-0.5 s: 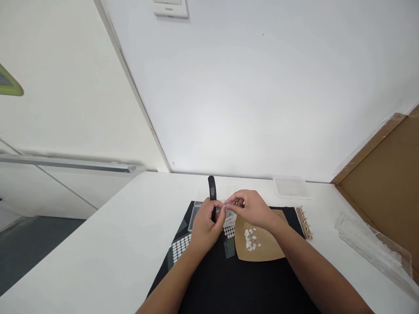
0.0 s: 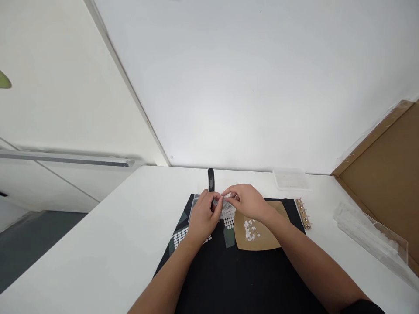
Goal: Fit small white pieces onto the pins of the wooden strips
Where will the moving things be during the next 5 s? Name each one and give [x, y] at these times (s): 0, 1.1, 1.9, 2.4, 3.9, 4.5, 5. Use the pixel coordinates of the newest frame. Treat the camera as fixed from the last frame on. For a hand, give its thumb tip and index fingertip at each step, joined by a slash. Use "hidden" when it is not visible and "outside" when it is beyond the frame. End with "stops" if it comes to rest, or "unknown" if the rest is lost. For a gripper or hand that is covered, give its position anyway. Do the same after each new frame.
black nail file: [211, 185] [212, 187] [226, 194] [247, 209] [248, 211] [246, 206] [248, 209]
small white piece: [223, 196] [225, 198] [237, 209] [253, 230] [268, 235] [273, 221] [270, 219]
left hand: [221, 197]/[221, 201] [223, 199]/[224, 203] [235, 211]/[237, 212] [253, 230]/[256, 233] [254, 232]/[259, 231] [250, 224]/[254, 220] [245, 223]/[255, 218]
right hand: [227, 199]/[221, 196] [225, 198]/[228, 200] [240, 210]/[241, 211] [262, 237]/[257, 230] [270, 235]/[270, 239] [276, 222]/[272, 226] [278, 222]/[268, 219]

